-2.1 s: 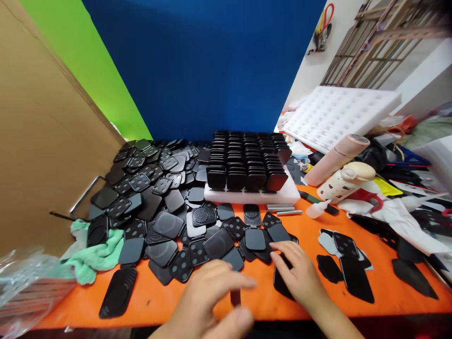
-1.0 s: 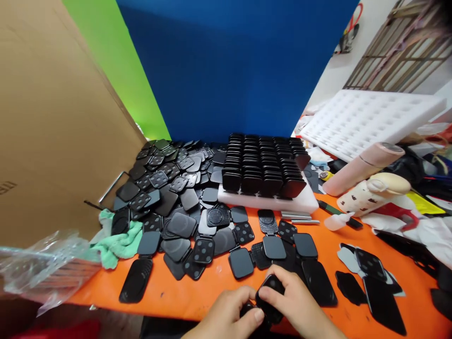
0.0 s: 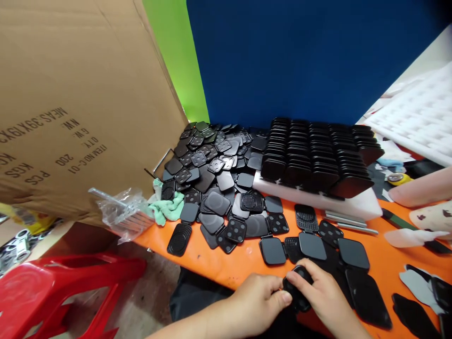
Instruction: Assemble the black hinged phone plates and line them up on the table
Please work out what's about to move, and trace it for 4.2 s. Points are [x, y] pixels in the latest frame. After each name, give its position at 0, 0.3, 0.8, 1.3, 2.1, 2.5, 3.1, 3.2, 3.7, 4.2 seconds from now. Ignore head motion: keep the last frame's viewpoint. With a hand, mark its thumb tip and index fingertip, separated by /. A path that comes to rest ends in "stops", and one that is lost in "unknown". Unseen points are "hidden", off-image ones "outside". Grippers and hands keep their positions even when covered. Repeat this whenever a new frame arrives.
black hinged phone plate with dotted pad: [296, 294] [274, 302] [271, 300] [272, 299] [279, 285] [291, 296] [284, 289] [282, 294] [286, 291] [276, 265]
left hand: [289, 299]/[293, 309] [227, 256]/[232, 253] [218, 252]/[221, 252] [224, 251]/[227, 253] unknown
right hand: [286, 271]/[294, 284] [277, 270]/[285, 282] [274, 272]/[282, 281] [273, 272]/[282, 282] [275, 265]/[274, 271] [289, 263]/[288, 273] [293, 251]/[276, 246] [282, 259]/[270, 256] [283, 267]/[268, 261] [293, 258]/[274, 255]

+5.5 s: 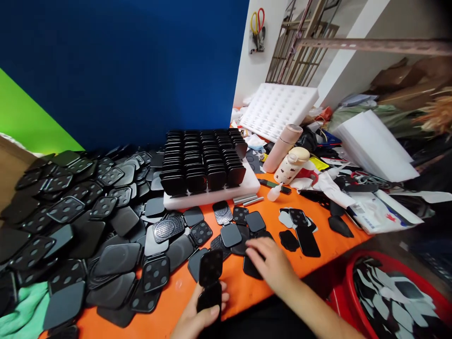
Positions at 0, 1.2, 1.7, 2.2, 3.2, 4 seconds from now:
black hinged phone plate with dotted pad: [210, 282] [219, 281] [224, 275] [224, 278] [174, 296] [150, 323]
black hinged phone plate with dotted pad: [251, 256] [252, 246] [252, 246] [250, 244] stops
black hinged phone plate with grey pad: [232, 236] [232, 236] [232, 236] [232, 236] [211, 246] hidden
left hand: [218, 305]/[219, 284] [222, 283]/[227, 277] [227, 286]/[230, 276] [231, 284]/[232, 274] [185, 287]/[185, 275] [148, 306]/[158, 292]
right hand: [250, 250]/[244, 245] [270, 222]/[266, 206] [264, 226]/[253, 211] [256, 250]/[250, 239] [216, 263]/[210, 236] [182, 259]/[176, 240]

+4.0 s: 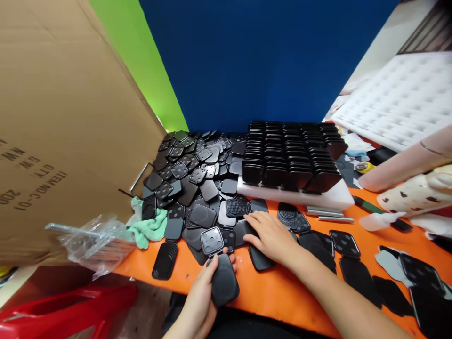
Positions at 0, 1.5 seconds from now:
right hand: [248, 236]/[244, 218] [275, 298]/[262, 288]

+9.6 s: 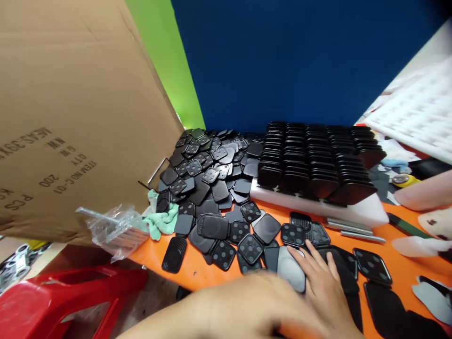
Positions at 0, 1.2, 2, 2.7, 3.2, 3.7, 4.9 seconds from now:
glossy hinged phone plate: [292, 259] [289, 256] [289, 256] [292, 253] [291, 254] [280, 244] hidden
black hinged phone plate with dotted pad: [251, 256] [251, 256] [251, 256] [251, 256] [251, 256] [251, 256] [241, 275]
black hinged phone plate: [261, 222] [261, 222] [260, 220] [246, 237] [235, 218] [232, 207] [261, 221]
left hand: [289, 315]/[301, 286] [217, 172]/[216, 165] [249, 225]/[256, 214] [250, 215]/[250, 217] [229, 192]/[233, 197] [225, 183]/[230, 187] [211, 255]/[214, 228]
right hand: [310, 273]/[287, 249] [308, 269]/[283, 244] [306, 270]/[282, 244] [307, 269]/[286, 245] [308, 271]/[287, 245] [294, 255]/[277, 234] [251, 309]/[234, 298]

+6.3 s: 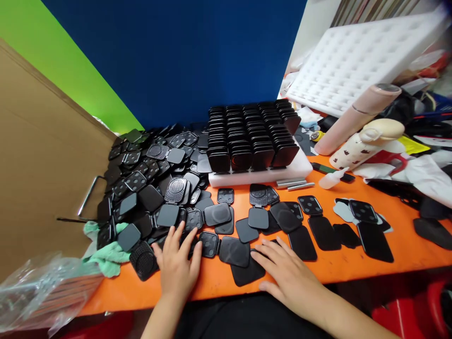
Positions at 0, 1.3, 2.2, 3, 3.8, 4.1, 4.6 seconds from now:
black hinged phone plate with dotted pad: [226, 250] [226, 250] [232, 252] [243, 249] [245, 255] [255, 257] [262, 232]
left hand: [197, 243]/[197, 230] [165, 186]/[165, 169] [224, 243]/[224, 223] [249, 248]/[248, 237] [231, 234]/[257, 245] [244, 237]/[264, 244] [249, 257]/[252, 246]
right hand: [264, 279]/[251, 254] [264, 279]/[252, 261] [254, 233]/[245, 221] [271, 233]/[262, 232] [264, 240]/[254, 241] [260, 235]/[265, 250] [288, 208]/[281, 207]

